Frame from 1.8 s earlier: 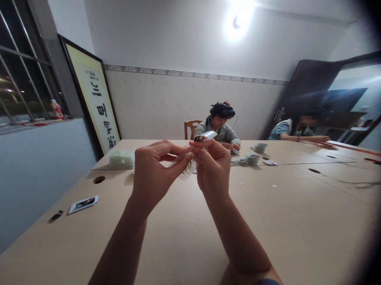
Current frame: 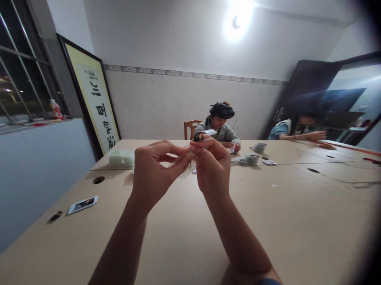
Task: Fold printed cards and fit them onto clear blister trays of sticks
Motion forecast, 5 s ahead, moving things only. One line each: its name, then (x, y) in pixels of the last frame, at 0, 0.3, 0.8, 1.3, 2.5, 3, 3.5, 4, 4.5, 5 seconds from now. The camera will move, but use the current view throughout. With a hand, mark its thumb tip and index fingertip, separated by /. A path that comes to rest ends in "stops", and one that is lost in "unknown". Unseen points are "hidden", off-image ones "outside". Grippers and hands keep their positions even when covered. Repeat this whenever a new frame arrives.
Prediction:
clear plastic box of fishing hooks: (189, 164) (188, 164) (186, 163) (186, 155) (189, 159) (190, 157) stops
black printed label with white back: (203, 135) (203, 134) (200, 131) (203, 130) (206, 141) (204, 143) (207, 142) (203, 143) stops
left hand: (193, 155)/(193, 151) (193, 153)/(190, 149) (190, 153)/(187, 144) (188, 146)/(169, 138) (178, 139)/(178, 142) (181, 139)/(178, 142) (182, 140)/(176, 140) (181, 139)/(177, 142) stops
right hand: (194, 147)/(194, 149) (192, 148)/(192, 145) (191, 147)/(189, 140) (183, 146)/(185, 148) (185, 151)/(189, 156) (187, 150)/(191, 157) stops

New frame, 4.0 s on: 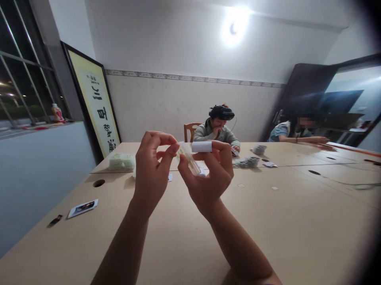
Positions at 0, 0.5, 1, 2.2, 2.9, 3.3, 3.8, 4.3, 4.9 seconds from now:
left hand: (180, 143)/(177, 146) (181, 144)/(177, 147) (180, 144)/(178, 147) (178, 143)/(173, 145) (164, 146)/(155, 147) (169, 145)/(157, 136) (165, 140)/(162, 138) (165, 141)/(158, 142) (167, 146)/(158, 148)
right hand: (186, 153)/(190, 160) (187, 154)/(191, 161) (188, 153)/(191, 161) (188, 152)/(193, 161) (188, 151)/(197, 163) stops

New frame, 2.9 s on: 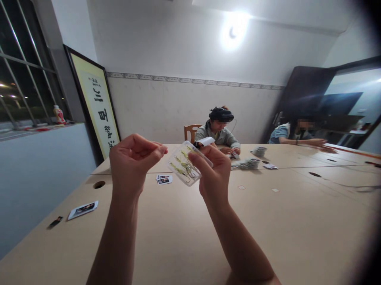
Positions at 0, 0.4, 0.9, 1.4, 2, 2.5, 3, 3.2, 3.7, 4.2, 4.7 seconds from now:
left hand: (165, 148)/(155, 149) (169, 147)/(157, 138) (165, 142)/(163, 140) (165, 143)/(158, 144) (167, 147)/(158, 150) (170, 148)/(153, 142) (174, 150)/(161, 138) (171, 143)/(161, 142) (170, 143)/(165, 147) (145, 131)/(145, 151) (162, 156)/(157, 160)
right hand: (187, 153)/(197, 165) (188, 152)/(198, 165) (188, 153)/(197, 164) (188, 153)/(196, 165) (188, 153)/(196, 165) (187, 152)/(197, 165) (187, 152)/(197, 166) (187, 152)/(197, 166) (187, 153)/(196, 166) (191, 149)/(197, 161) (194, 146)/(200, 156)

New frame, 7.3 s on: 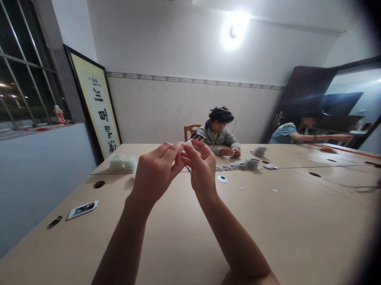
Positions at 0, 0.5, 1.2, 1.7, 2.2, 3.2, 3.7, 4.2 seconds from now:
clear plastic box of fishing hooks: (183, 151) (182, 151) (172, 150) (173, 150) (177, 149) (166, 151) stops
black printed label with white back: (196, 139) (193, 139) (185, 136) (191, 136) (193, 137) (191, 139) (191, 141) (199, 137)
left hand: (178, 151)/(183, 145) (174, 150)/(178, 146) (166, 147)/(171, 140) (143, 141)/(141, 131) (173, 146)/(173, 137) (182, 149)/(173, 146) (182, 151)/(170, 145) (180, 146)/(174, 145)
right hand: (183, 144)/(191, 142) (180, 146)/(188, 143) (179, 146)/(178, 140) (188, 143)/(184, 145) (189, 142)/(186, 145) (180, 148)/(179, 149) (181, 149)/(177, 152) (184, 148)/(181, 150)

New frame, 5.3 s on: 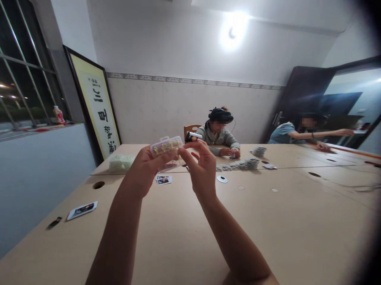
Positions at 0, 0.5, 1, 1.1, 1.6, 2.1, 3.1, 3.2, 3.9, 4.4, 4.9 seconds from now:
clear plastic box of fishing hooks: (167, 152) (160, 146) (181, 156) (183, 157) (192, 161) (196, 165) stops
black printed label with white back: (193, 137) (198, 147) (194, 152) (195, 152) (203, 158) (206, 161) (205, 161) (206, 162) (206, 161) (205, 161) (202, 163)
left hand: (180, 153)/(179, 148) (172, 148)/(155, 133) (184, 153)/(182, 141) (186, 154)/(185, 141) (193, 155)/(192, 147) (193, 153)/(197, 150) (196, 155)/(195, 152) (196, 155)/(194, 151) (196, 154)/(194, 152) (195, 153)/(194, 151) (195, 147)/(190, 149)
right hand: (178, 148)/(182, 148) (197, 143)/(200, 140) (191, 146)/(194, 150) (192, 146)/(194, 152) (196, 149)/(198, 156) (198, 154)/(200, 161) (197, 153)/(199, 160) (197, 153)/(199, 159) (196, 154)/(199, 159) (196, 154)/(199, 160) (196, 155)/(196, 164)

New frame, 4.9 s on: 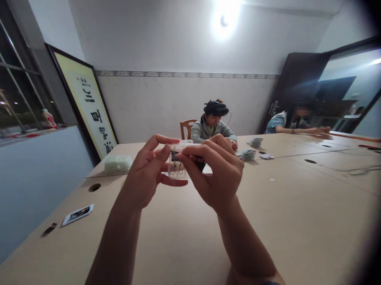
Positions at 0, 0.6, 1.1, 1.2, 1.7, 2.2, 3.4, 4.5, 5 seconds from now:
black printed label with white back: (189, 159) (178, 160) (182, 157) (181, 157) (174, 161) (192, 157) stops
left hand: (179, 143)/(177, 145) (176, 144)/(174, 147) (175, 144)/(173, 147) (174, 144)/(172, 147) (172, 142)/(170, 145) (179, 149)/(180, 147) stops
right hand: (182, 152)/(182, 161) (176, 159)/(175, 164) (176, 151)/(178, 162) (176, 152)/(176, 163) (175, 159)/(173, 167) (184, 150)/(187, 156) stops

